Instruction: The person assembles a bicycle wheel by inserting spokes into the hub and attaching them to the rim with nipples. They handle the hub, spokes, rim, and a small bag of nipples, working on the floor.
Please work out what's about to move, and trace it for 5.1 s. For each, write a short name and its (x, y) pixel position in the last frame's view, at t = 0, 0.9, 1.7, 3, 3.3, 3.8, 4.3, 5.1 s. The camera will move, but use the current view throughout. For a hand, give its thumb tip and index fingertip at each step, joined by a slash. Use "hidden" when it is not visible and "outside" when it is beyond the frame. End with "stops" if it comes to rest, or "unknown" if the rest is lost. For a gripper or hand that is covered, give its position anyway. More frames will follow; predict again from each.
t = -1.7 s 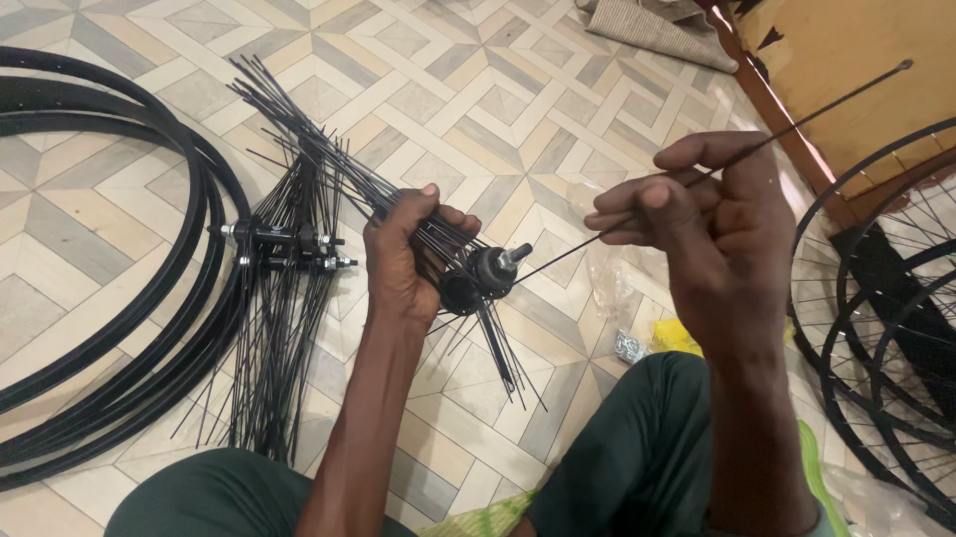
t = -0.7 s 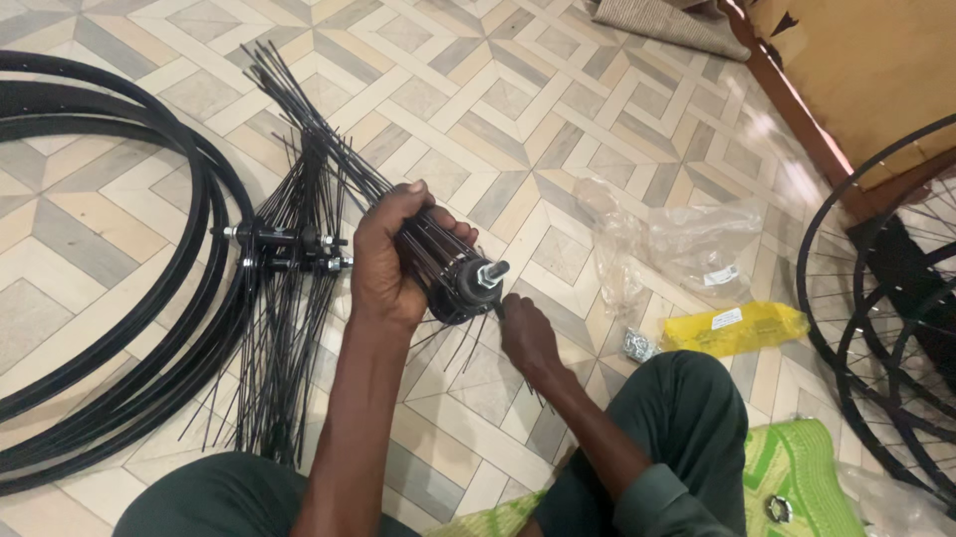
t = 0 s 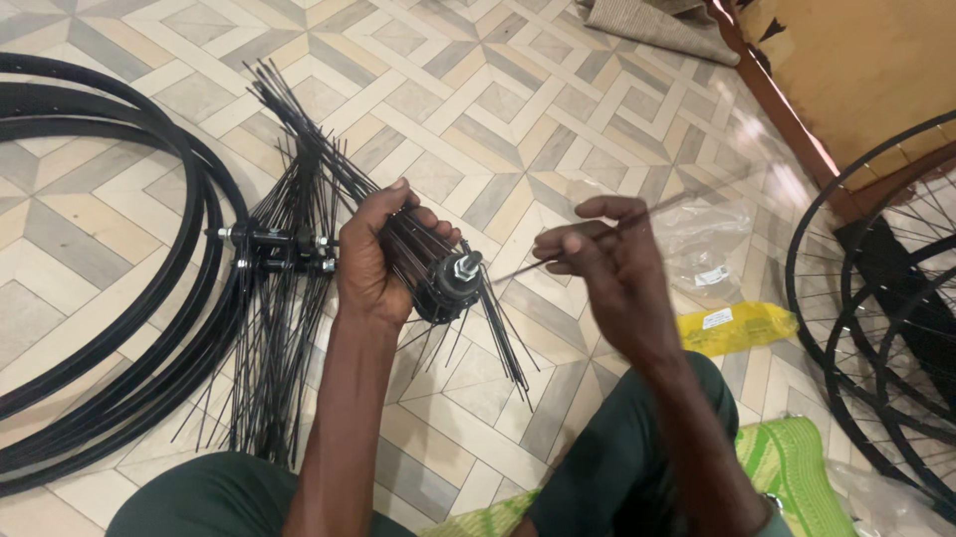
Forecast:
black wheel hub with spokes: (447, 286) (455, 288) (465, 259) (428, 257) (397, 248) (363, 243) (366, 244) (400, 232)
bunch of black spokes: (503, 343) (503, 343) (503, 343) (503, 343) (503, 343) (504, 308) (533, 305) (570, 335)
few black spokes: (620, 225) (704, 151) hidden hidden hidden hidden hidden hidden
left hand: (397, 186)/(408, 198) (412, 189)/(417, 201) (388, 166)/(394, 183) (301, 160)/(311, 168) (319, 166)/(325, 174) (290, 153)/(288, 167) (302, 158)/(295, 170) (311, 177)/(316, 171)
right hand: (576, 241)/(584, 218) (647, 171)/(665, 153) (497, 283)/(499, 277) (545, 329)/(563, 301) (506, 325)/(522, 287) (501, 317)/(509, 306) (531, 317)/(530, 312) (568, 316)/(571, 307)

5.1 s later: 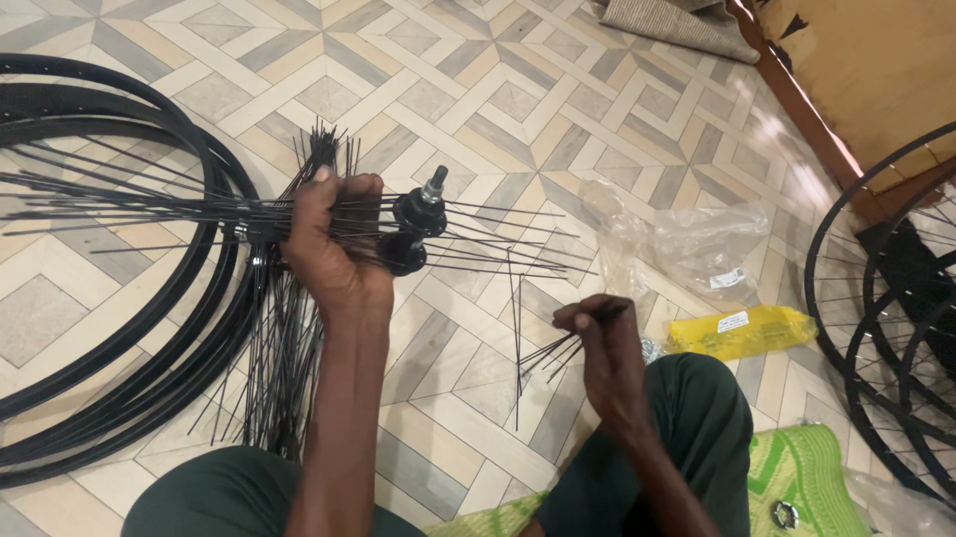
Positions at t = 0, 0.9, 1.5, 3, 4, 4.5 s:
black wheel hub with spokes: (411, 231) (445, 246) (453, 248) (437, 240) (450, 245) (448, 245)
bunch of black spokes: (580, 337) (654, 226) (631, 237) (568, 335) (588, 244) hidden
left hand: (323, 177)/(329, 170) (372, 184)/(374, 186) (382, 185)/(387, 187) (352, 185)/(357, 189) (376, 186)/(379, 190) (374, 185)/(377, 187)
right hand: (579, 317)/(582, 308) (613, 220)/(634, 191) (594, 228)/(613, 205) (570, 324)/(558, 309) (576, 231)/(601, 208) (576, 267)/(573, 256)

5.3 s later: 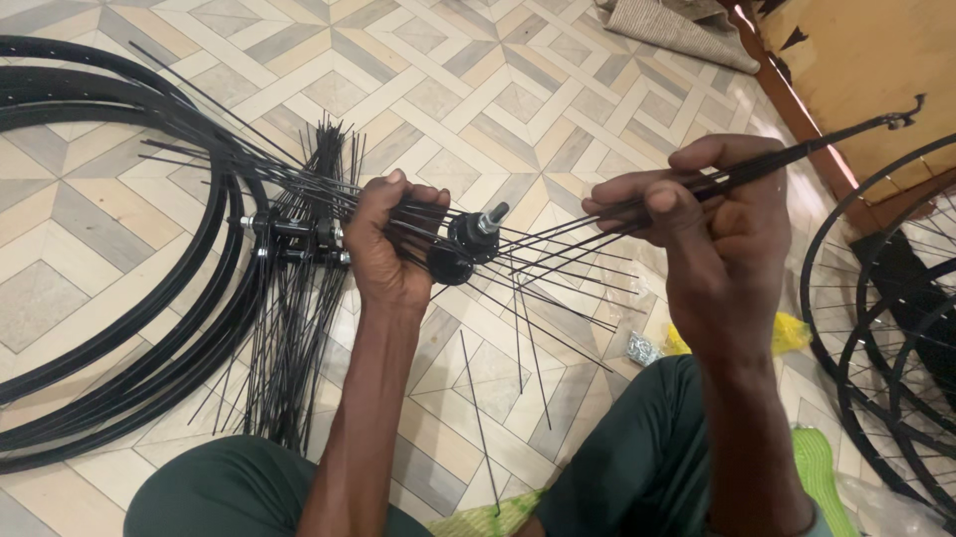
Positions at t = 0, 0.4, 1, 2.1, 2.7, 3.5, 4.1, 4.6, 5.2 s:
black wheel hub with spokes: (462, 248) (470, 259) (461, 268) (472, 280) (476, 282) (470, 273) (471, 275) (472, 277) (466, 264)
bunch of black spokes: (710, 185) (687, 186) (739, 150) (713, 147) (687, 161) (637, 182) (655, 175) (606, 213) (664, 212)
left hand: (396, 179)/(395, 182) (415, 182)/(418, 189) (395, 160)/(417, 187) (418, 164)/(436, 191) (426, 166)/(445, 194) (406, 163)/(429, 191) (409, 161)/(431, 191) (415, 163)/(432, 190) (403, 165)/(419, 184)
right hand: (667, 181)/(683, 169) (618, 200)/(634, 177) (720, 142)/(720, 108) (686, 149)/(708, 132) (660, 167)/(670, 141) (611, 186)/(617, 169) (633, 173)/(637, 156) (596, 225)/(586, 211) (677, 181)/(678, 173)

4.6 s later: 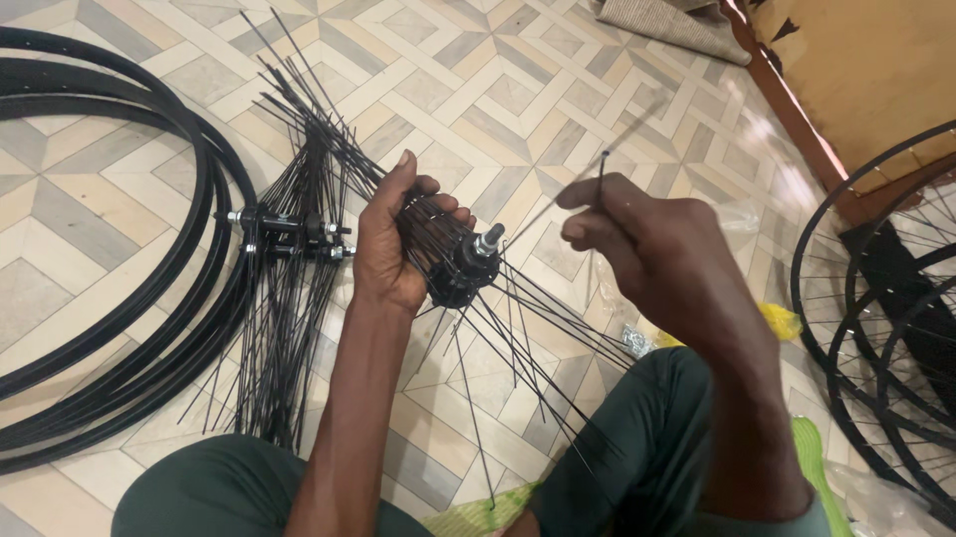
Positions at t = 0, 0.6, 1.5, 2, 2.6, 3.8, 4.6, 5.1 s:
black wheel hub with spokes: (463, 272) (456, 260) (424, 222) (417, 221) (447, 247) (454, 253) (570, 267) (468, 184)
bunch of black spokes: (597, 206) (655, 204) hidden hidden hidden hidden hidden hidden
single black spoke: (474, 418) (474, 418) (474, 418) (486, 418) (674, 243) (555, 251) hidden hidden
left hand: (405, 156)/(422, 184) (392, 159)/(408, 177) (319, 182)/(338, 181) (319, 179)/(326, 178) (371, 158)/(385, 173) (384, 152)/(401, 171) (545, 129)/(530, 145) (481, 66)/(455, 100)
right hand: (587, 218)/(577, 204) (667, 173)/(668, 165) (466, 395)/(468, 379) (481, 409)/(479, 385) (730, 218)/(703, 224) (499, 290)/(497, 248) (578, 342)/(552, 207) (452, 362)/(444, 349)

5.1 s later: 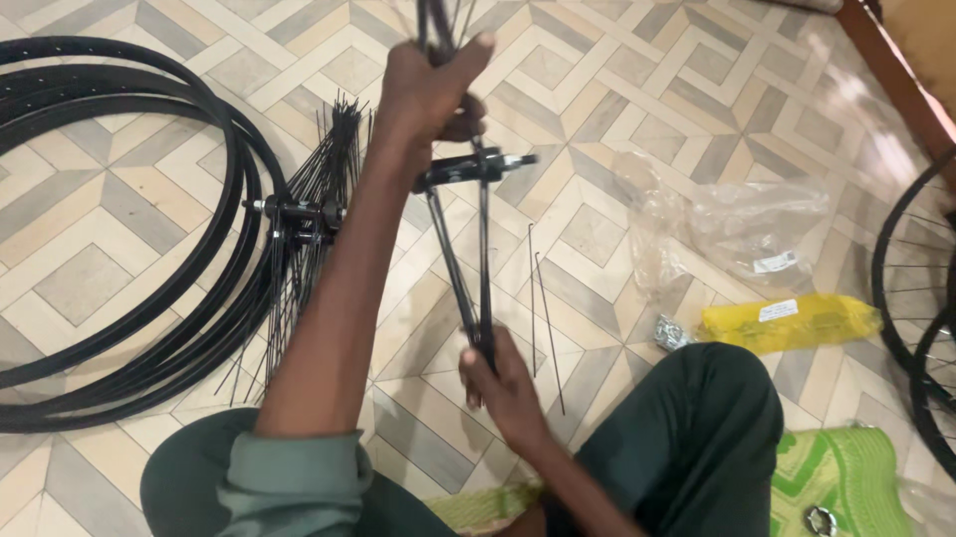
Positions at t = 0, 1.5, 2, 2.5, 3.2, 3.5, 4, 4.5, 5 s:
black wheel hub with spokes: (463, 169) (341, 181) (334, 159) stops
pair of black spokes: (541, 318) (541, 318) (533, 302) (537, 302) (671, 251) (887, 387) outside hidden hidden
small bag of spoke nipples: (671, 334) (671, 334) (671, 334) (671, 334) (671, 334) (671, 334) (671, 334) (671, 334) (644, 332)
left hand: (488, 38)/(467, 78) (360, 156)/(326, 131) (371, 197)/(328, 140) (370, 234)/(282, 166) (375, 250)/(287, 190) (375, 246)/(288, 188) (365, 231)/(293, 168) (439, 266)/(415, 220) (499, 309)/(494, 294)
right hand: (466, 349)/(461, 336) (357, 396)/(362, 373) (535, 330)/(537, 303) (524, 328)/(536, 300) (668, 248)/(661, 221) (870, 388)/(874, 381) (822, 458)/(837, 453) (717, 312)/(762, 294) (644, 316)/(649, 315)

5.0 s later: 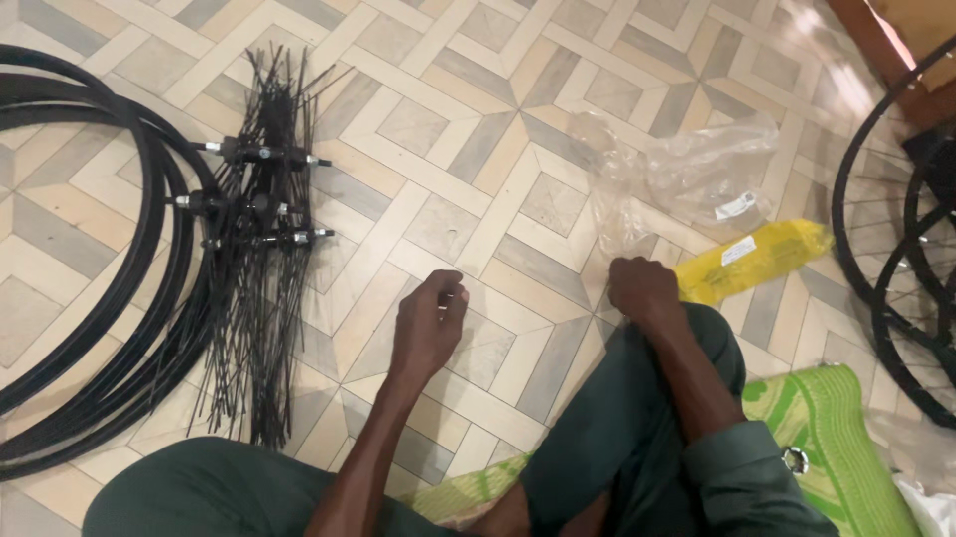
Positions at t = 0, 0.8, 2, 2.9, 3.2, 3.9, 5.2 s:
small bag of spoke nipples: (613, 299) (570, 300) (468, 308) (469, 313) (471, 315) (470, 331) (491, 305)
left hand: (465, 292)/(458, 277) (482, 282)/(477, 275) (459, 290)/(460, 282) (466, 292)/(463, 291) (469, 294)/(463, 294) (468, 298)/(461, 301) (480, 306)/(479, 303)
right hand: (615, 279)/(621, 278) (578, 283)/(573, 275) (474, 295)/(474, 281) (474, 298)/(474, 295) (476, 300)/(472, 294) (481, 306)/(482, 304) (487, 280)/(490, 286)

